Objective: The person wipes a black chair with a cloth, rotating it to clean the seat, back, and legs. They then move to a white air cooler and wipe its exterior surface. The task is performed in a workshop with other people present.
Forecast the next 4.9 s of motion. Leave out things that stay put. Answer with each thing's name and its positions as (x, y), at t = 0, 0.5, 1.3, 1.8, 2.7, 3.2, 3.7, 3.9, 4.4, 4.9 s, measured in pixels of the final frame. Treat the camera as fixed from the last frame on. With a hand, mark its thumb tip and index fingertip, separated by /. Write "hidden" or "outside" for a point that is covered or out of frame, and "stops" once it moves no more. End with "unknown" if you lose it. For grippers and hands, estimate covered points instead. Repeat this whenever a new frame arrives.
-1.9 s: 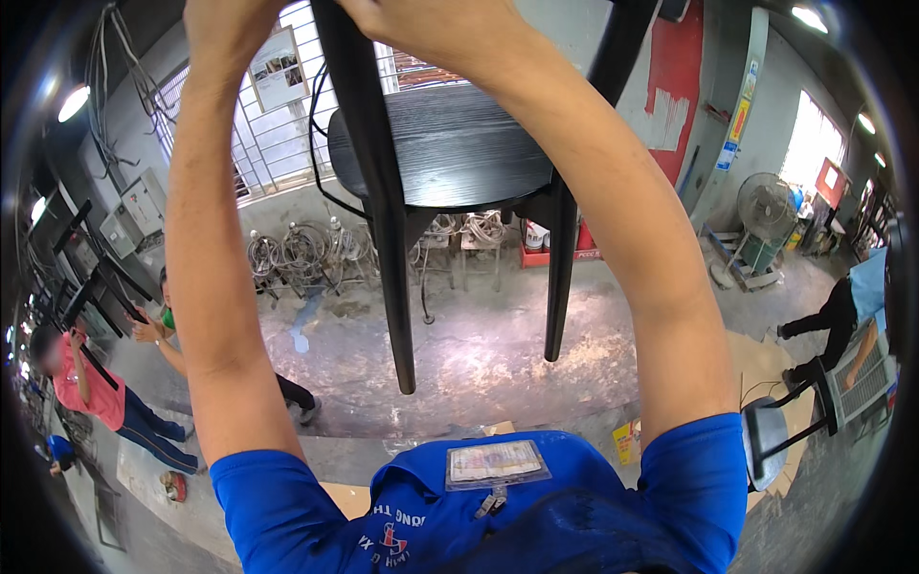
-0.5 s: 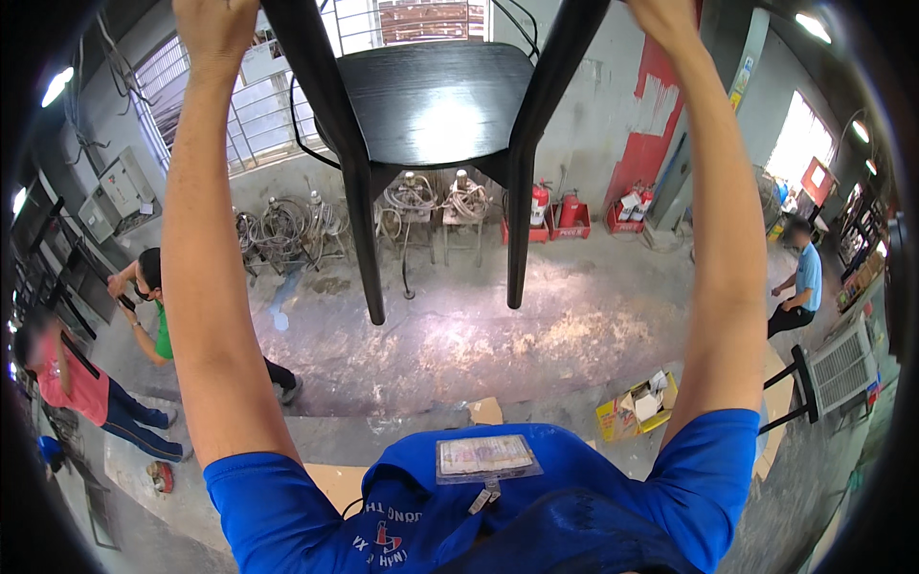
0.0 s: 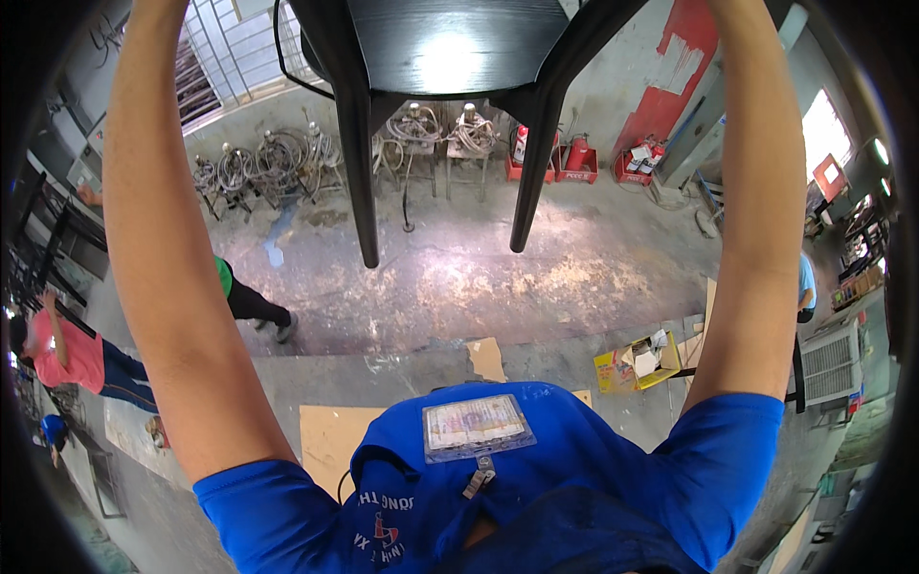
black wooden chair: (470, 45) (455, 57) (392, 97) (420, 69) (419, 51) (323, 83) (334, 61) (342, 78) (388, 39) (332, 57)
pale wiping cloth: hidden hidden outside outside hidden (224, 79) (217, 84) (244, 80) (295, 98) (256, 111)

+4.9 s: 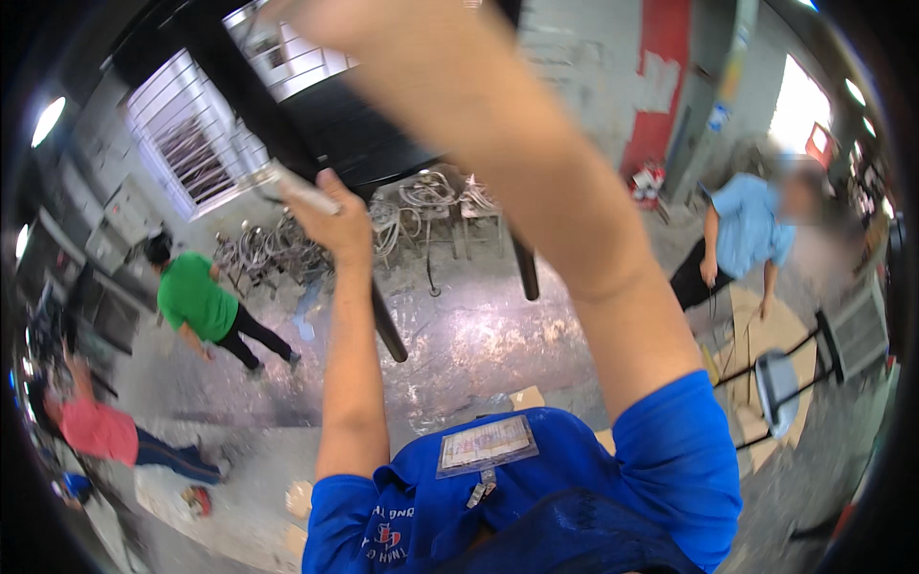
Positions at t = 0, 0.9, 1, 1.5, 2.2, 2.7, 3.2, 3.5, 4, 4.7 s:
black wooden chair: (366, 136) (356, 161) (345, 159) (343, 169) (286, 173) (311, 172) (303, 173) (293, 200) (260, 212) (271, 198)
pale wiping cloth: (302, 189) (107, 154) (143, 195) (225, 269) (344, 350) (294, 347) (381, 433) (364, 447) (299, 469) (248, 391)
left hand: (327, 176)/(278, 181) (130, 135)/(139, 127) (148, 189)/(168, 164) unknown
right hand: outside (292, 328)/(285, 292) (342, 322)/(338, 289) (424, 254)/(435, 234) (422, 419)/(413, 401) (403, 452)/(393, 422) (433, 306)/(433, 286) (390, 192)/(392, 187) (381, 191)/(374, 193) (408, 262)/(414, 253)

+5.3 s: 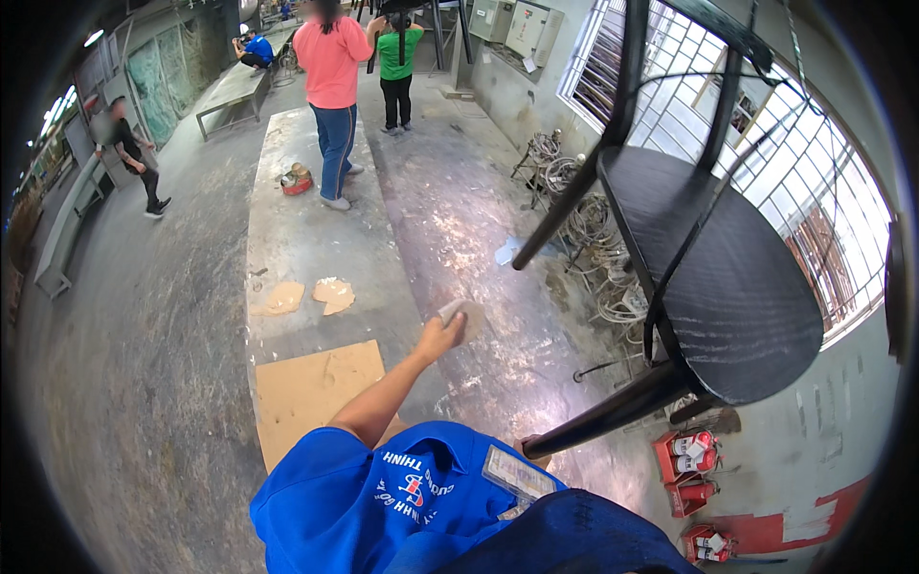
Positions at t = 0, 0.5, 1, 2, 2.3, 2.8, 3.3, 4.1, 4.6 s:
black wooden chair: (711, 273) (710, 267) (698, 267) (711, 298) (713, 311) (717, 360) (707, 292) (704, 282) (687, 285)
pale wiping cloth: (459, 316) (394, 321) (403, 299) (467, 280) (482, 261) hidden hidden (444, 260) (433, 246)
left hand: (461, 319)/(461, 310) (394, 310)/(399, 310) (399, 288)/(405, 288) (456, 271)/(459, 278) (475, 51)/(490, 54) outside outside stops
right hand: (518, 441)/(523, 444) (488, 389)/(495, 392) (472, 369)/(481, 371) (462, 291)/(468, 295) (478, 273)/(485, 278) (453, 293)/(461, 303) (446, 280)/(458, 286) (442, 272)/(445, 276) (435, 252)/(446, 254)

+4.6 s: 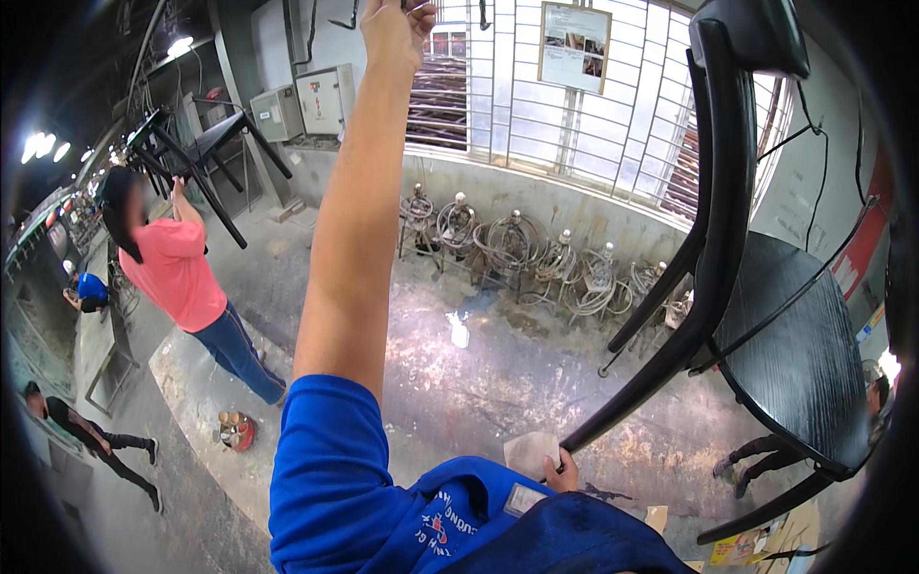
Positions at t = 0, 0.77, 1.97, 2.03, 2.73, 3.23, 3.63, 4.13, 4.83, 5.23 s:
black wooden chair: (783, 337) (724, 277) (734, 299) (736, 305) (715, 282) (734, 279) (738, 301) (722, 285) (707, 229) (735, 268)
pale wiping cloth: (531, 455) (511, 444) (477, 364) (477, 361) (473, 339) (465, 351) (463, 360) (435, 342) (421, 295) (475, 299)
metal hanging hook: (409, 6) outside outside outside outside outside (405, 88) (393, 97) (192, 81) (183, 47)
left hand: outside outside outside outside outside outside (375, 97)/(388, 86) (369, 107)/(376, 104) (202, 44)/(201, 43) (195, 33)/(194, 34)
right hand: (545, 461)/(550, 449) (533, 458)/(539, 445) (494, 372)/(492, 366) (495, 368)/(491, 363) (490, 356)/(485, 348) (484, 361)/(478, 354) (482, 367)/(475, 362) (452, 347)/(446, 342) (428, 314)/(426, 309) (484, 313)/(481, 307)

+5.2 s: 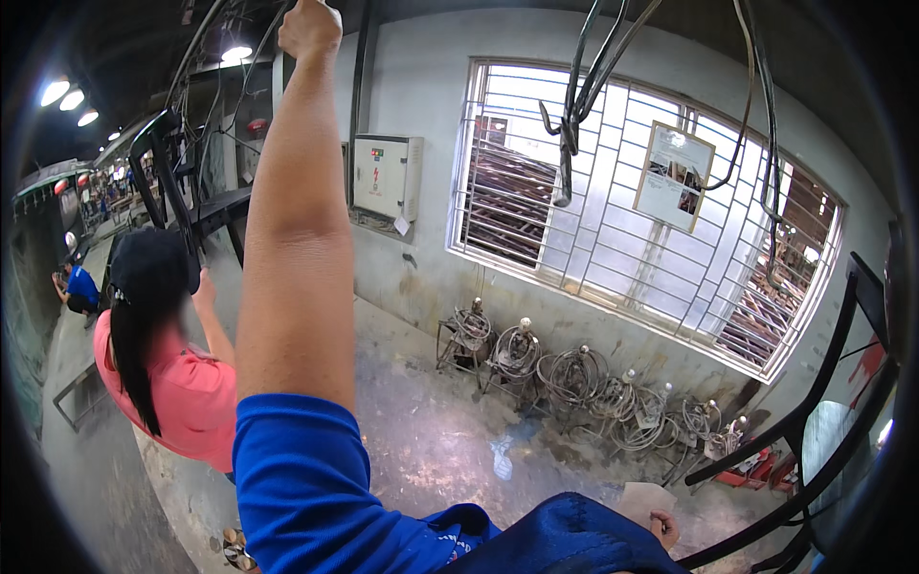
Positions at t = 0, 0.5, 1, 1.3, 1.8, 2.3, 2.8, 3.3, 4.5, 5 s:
black wooden chair: (830, 452) (824, 471) (814, 470) (806, 458) (812, 464) (808, 491) (798, 470) (788, 442) stops
pale wiping cloth: (646, 507) (682, 449) (592, 524) (583, 530) (580, 538) (577, 546) outside outside hidden hidden
metal hanging hook: (287, 14) outside outside outside outside hidden hidden hidden hidden hidden
bent metal wire hanger: (577, 93) (577, 93) (577, 93) (617, 64) outside outside (501, 405) (499, 540) hidden hidden
left hand: (317, 1)/(310, 5) (356, 9)/outside (584, 49)/(569, 33) (670, 58)/(660, 58) outside (688, 25)/outside (492, 411)/(505, 399) (495, 533)/(494, 531) unknown
right hand: (655, 520)/(654, 515) (696, 466)/(705, 449) (617, 532)/(619, 517) (600, 543)/(602, 533) (596, 545)/(594, 540) (592, 556)/(594, 546) outside outside unknown

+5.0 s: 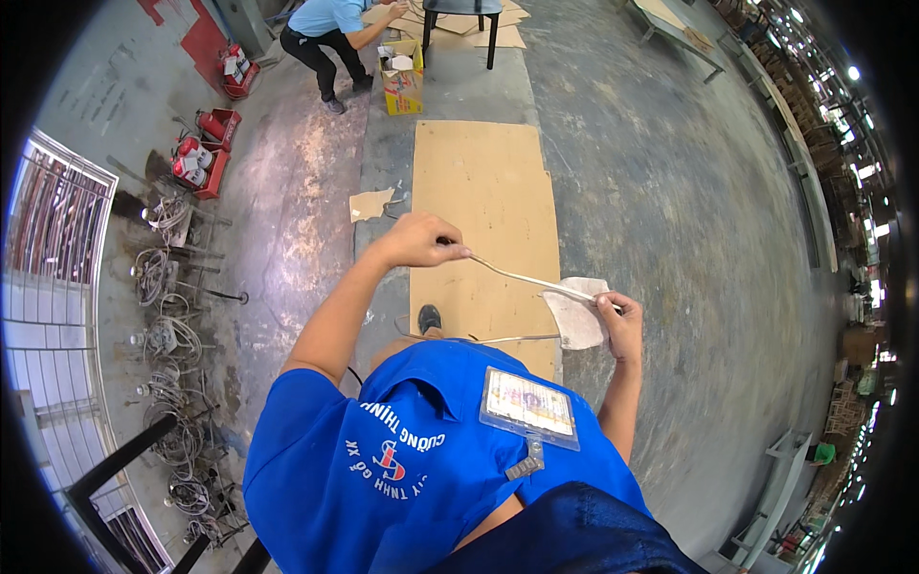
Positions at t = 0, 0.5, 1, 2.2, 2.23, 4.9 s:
pale wiping cloth: (579, 311) (588, 169) (603, 47) outside outside outside
bent metal wire hanger: (528, 287) (543, 163) (506, 90) outside outside hidden
left hand: (465, 258)/(453, 252) (505, 122)/(491, 114) (474, 83)/(463, 87) outside outside unknown
right hand: (601, 302)/(596, 307) (612, 158)/(602, 168) (609, 57)/(610, 54) outside outside outside

